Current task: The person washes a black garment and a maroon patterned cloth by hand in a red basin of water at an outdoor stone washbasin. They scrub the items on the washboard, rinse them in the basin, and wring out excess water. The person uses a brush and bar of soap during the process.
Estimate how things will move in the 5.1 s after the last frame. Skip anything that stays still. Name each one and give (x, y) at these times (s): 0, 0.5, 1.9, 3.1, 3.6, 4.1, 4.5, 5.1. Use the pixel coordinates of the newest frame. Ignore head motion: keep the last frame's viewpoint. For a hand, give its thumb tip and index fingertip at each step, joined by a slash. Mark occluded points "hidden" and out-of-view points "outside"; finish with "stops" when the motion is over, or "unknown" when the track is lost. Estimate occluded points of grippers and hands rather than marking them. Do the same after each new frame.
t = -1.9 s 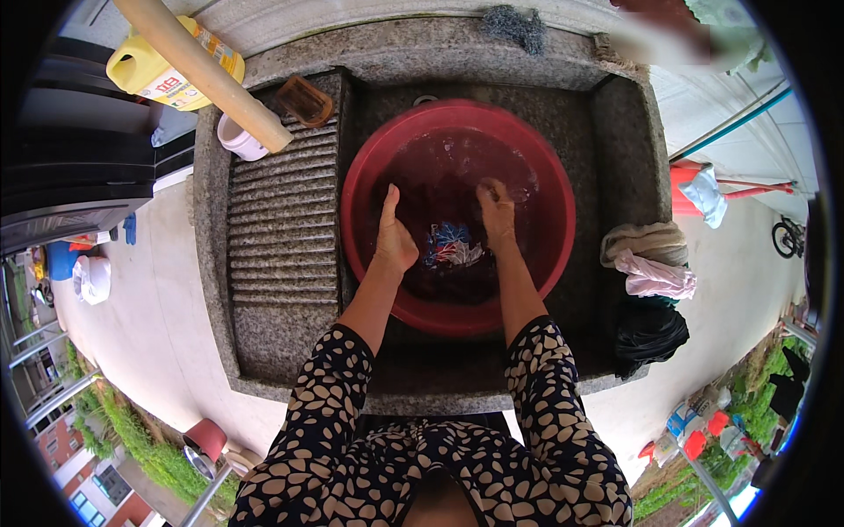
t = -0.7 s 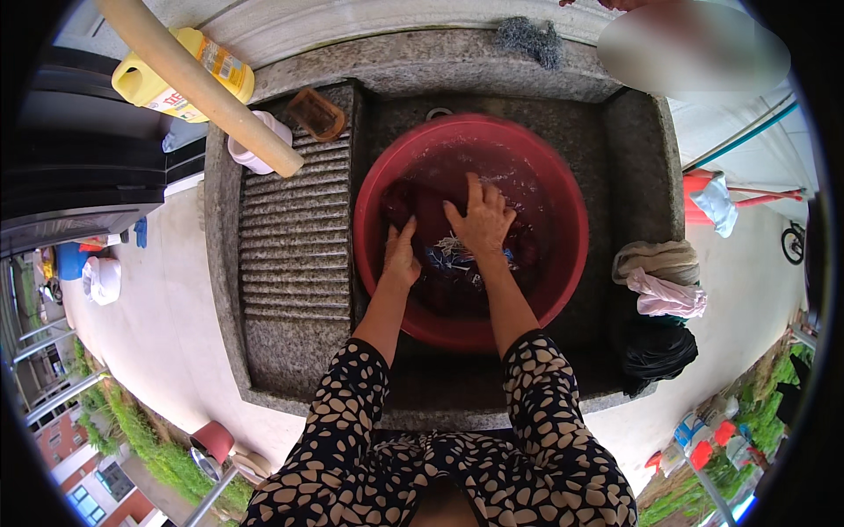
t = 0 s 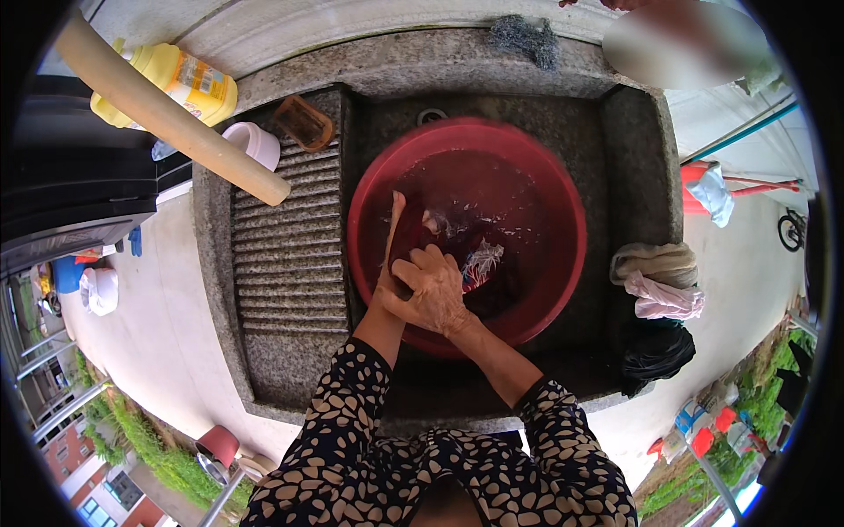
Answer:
maroon patterned cloth: (438, 257) (466, 265) (434, 254) (440, 257) (464, 256) (455, 253) (425, 278) (471, 253)
left hand: (399, 216)/(427, 202) (422, 227)/(441, 224) (384, 219)/(419, 211) (393, 212)/(433, 205) (412, 217)/(410, 223) (433, 250)/(420, 243) (398, 308)/(378, 301) (427, 261)/(430, 253)
right hand: (399, 273)/(409, 272) (422, 225)/(434, 237) (382, 273)/(387, 257) (383, 302)/(393, 302) (505, 196)/(517, 188) (498, 242)/(495, 213) (463, 266)/(456, 243) (515, 257)/(519, 232)

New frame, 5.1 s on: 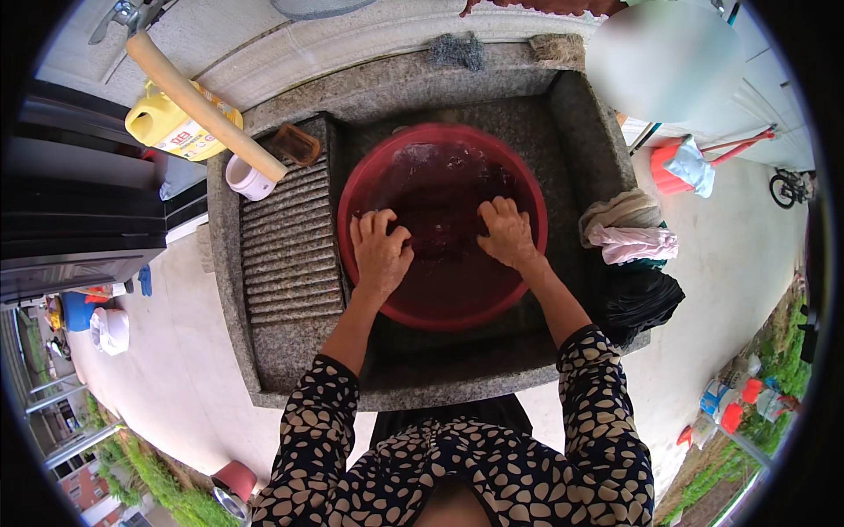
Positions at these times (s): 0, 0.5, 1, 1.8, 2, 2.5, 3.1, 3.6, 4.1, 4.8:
maroon patterned cloth: (442, 237) (449, 251) (415, 167) (420, 242) (430, 247) (434, 284) (445, 264) (453, 277) (453, 265) (386, 282)
left hand: (404, 248)/(404, 239) (427, 267)/(422, 252) (417, 137)/(413, 117) (422, 278)/(415, 253) (406, 243)/(406, 254) (412, 232)/(434, 235) (409, 266)/(443, 243) (486, 311)/(428, 267) (466, 289)/(428, 245) (393, 294)/(360, 250)
right hand: (484, 238)/(482, 214) (478, 273)/(464, 266) (434, 256)/(423, 188) (468, 244)/(458, 222) (461, 238)/(448, 214) (459, 324)/(434, 294) (453, 230)/(418, 208) (442, 249)/(437, 244) (445, 232)/(447, 230) (401, 205)/(401, 220)

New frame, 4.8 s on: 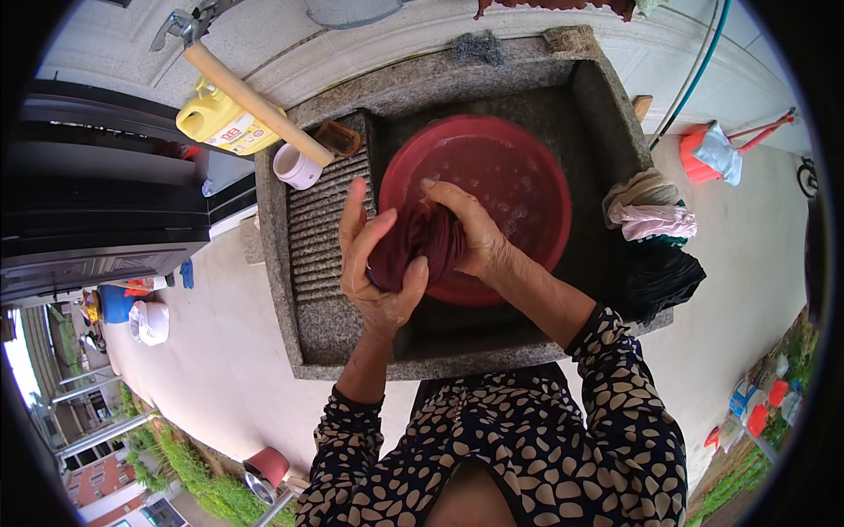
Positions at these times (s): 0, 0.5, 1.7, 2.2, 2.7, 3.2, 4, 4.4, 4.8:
maroon patterned cloth: (417, 245) (438, 273) (473, 262) (442, 245) (338, 314) (303, 300) (270, 294) (287, 286) (321, 283)
left hand: (422, 253)/(393, 214) (509, 340)/(508, 323) (511, 299)/(508, 285) (463, 261)/(445, 234) (347, 260)/(369, 242) (289, 282)/(302, 262) (268, 278)/(288, 251) (292, 266)/(277, 249) (350, 285)/(316, 261)
right hand: (430, 182)/(429, 195) (415, 238)/(439, 245) (448, 233)/(459, 239) (483, 213)/(469, 186) (389, 321)/(366, 302) (310, 281)/(329, 221) (295, 301)/(285, 259) (454, 253)/(466, 234) (527, 254)/(542, 255)

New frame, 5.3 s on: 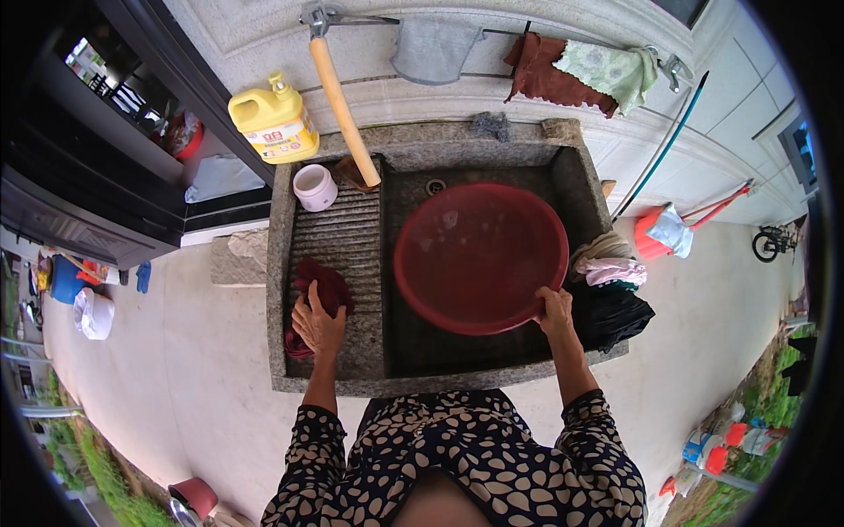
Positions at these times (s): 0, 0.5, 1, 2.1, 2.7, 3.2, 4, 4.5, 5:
red plastic basin: (480, 258) (489, 246) (477, 263) (512, 250) (504, 254) (528, 229) (479, 244) (461, 244) (463, 254)
left hand: (341, 309)/(315, 282) (342, 310)/(314, 283) (341, 309)/(314, 283) (347, 304)/(320, 278) (348, 303)/(320, 277) (348, 320)/(324, 291) (357, 326)/(322, 287) (344, 324)/(322, 290) (347, 314)/(325, 288)
right hand: (537, 289)/(539, 285) (552, 250)/(555, 244) (528, 303)/(531, 297) (552, 247)/(560, 246) (542, 286)/(551, 288) (584, 282)/(595, 289) (551, 268)/(552, 256) (522, 278)/(524, 266) (519, 219)/(533, 203)

